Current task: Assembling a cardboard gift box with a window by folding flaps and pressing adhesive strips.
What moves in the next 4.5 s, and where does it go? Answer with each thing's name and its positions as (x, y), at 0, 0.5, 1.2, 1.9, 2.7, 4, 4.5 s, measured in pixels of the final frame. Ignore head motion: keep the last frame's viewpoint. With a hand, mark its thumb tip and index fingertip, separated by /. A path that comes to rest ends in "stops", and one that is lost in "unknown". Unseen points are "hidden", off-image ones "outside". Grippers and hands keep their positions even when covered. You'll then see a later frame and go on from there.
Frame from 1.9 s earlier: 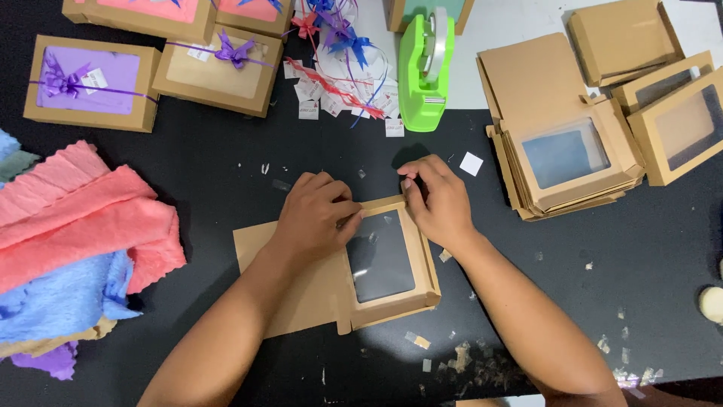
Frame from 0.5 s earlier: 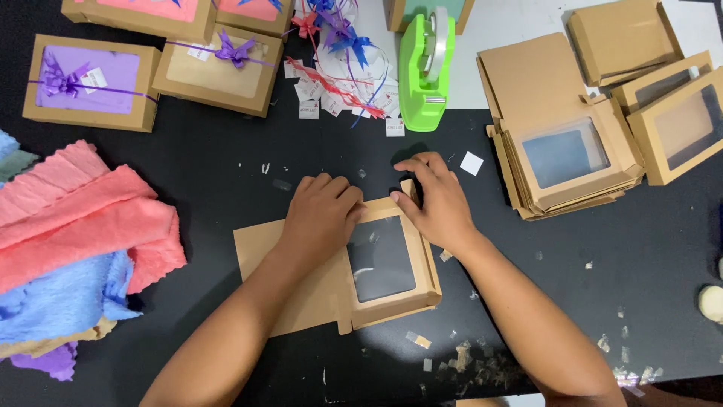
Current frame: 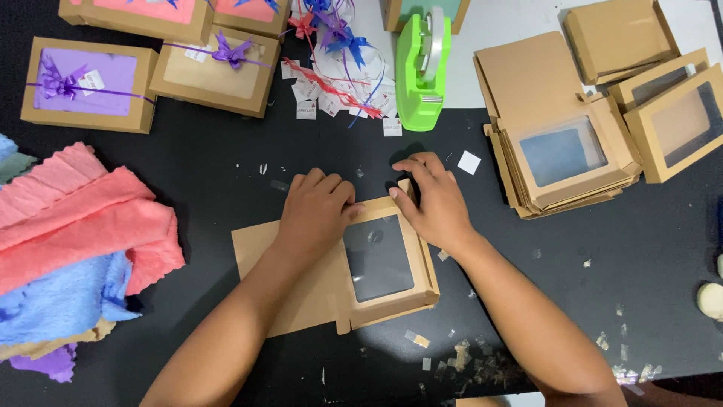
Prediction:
unfolded cardboard gift box with window: (341, 266) (342, 266) (341, 265) (342, 267) (343, 260) (341, 249) (340, 249)
left hand: (360, 205)/(347, 204) (355, 205)/(347, 207) (357, 205)/(354, 204) (361, 212)/(371, 209) (346, 222)/(342, 209) (362, 209)/(351, 195) (358, 198)/(357, 187)

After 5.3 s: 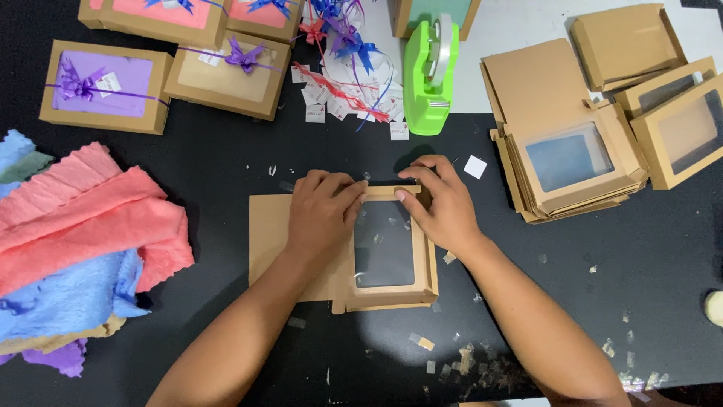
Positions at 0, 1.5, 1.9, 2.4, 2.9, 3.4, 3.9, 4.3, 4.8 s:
left hand: (361, 194)/(362, 188) (358, 193)/(356, 190) (357, 192)/(357, 189) (356, 190)/(356, 188) (356, 190)/(357, 188) (356, 193)/(356, 189) (340, 181)/(346, 176) (335, 196)/(348, 189) (331, 218)/(347, 189)

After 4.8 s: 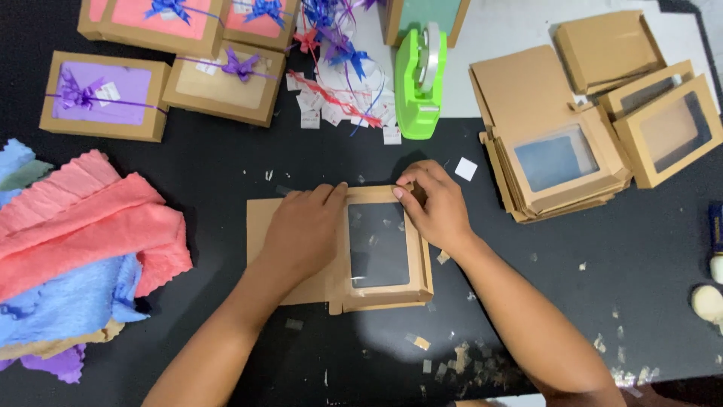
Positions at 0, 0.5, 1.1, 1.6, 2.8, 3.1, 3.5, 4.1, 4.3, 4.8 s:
unfolded cardboard gift box with window: (341, 249) (344, 235) (343, 235) (347, 240) (350, 228) (351, 188) (357, 183) (367, 180) (369, 179) (364, 175)
left hand: (327, 220)/(342, 192) (333, 211)/(339, 187) (338, 216)/(345, 190) (338, 210)/(339, 195) (294, 183)/(301, 177) (284, 174)/(287, 155) (298, 186)/(300, 158) (310, 192)/(314, 166) (318, 199)/(323, 174) (330, 205)/(325, 173)
right hand: (397, 187)/(402, 183) (411, 179)/(413, 181) (402, 185)/(409, 183) (422, 175)/(426, 168) (460, 163)/(426, 151) (421, 186)/(409, 158) (430, 174)/(415, 147) (419, 183)/(418, 162) (420, 180)/(422, 166) (423, 177)/(417, 164)

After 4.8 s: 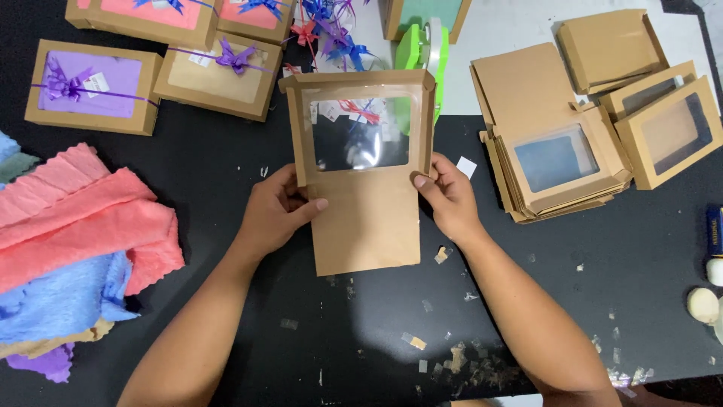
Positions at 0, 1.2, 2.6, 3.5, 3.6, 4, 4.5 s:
unfolded cardboard gift box with window: (361, 173) (358, 222) (358, 230) stops
left hand: (326, 203)/(322, 171) (315, 198)/(322, 165) (293, 177)/(299, 146) (298, 190)/(296, 143) (299, 189)/(297, 143) (300, 186)/(299, 145) (297, 185)/(290, 147)
right hand: (421, 175)/(415, 161) (423, 174)/(432, 129) (428, 171)/(422, 147) (420, 176)/(420, 143) (421, 174)/(420, 143) (419, 174)/(415, 144) (418, 174)/(413, 143)

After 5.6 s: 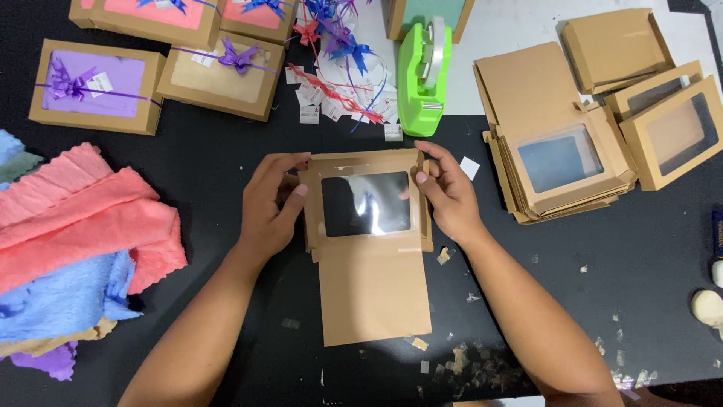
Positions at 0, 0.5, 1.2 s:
left hand: (298, 184)/(308, 155) (295, 177)/(305, 160) (301, 177)/(306, 174)

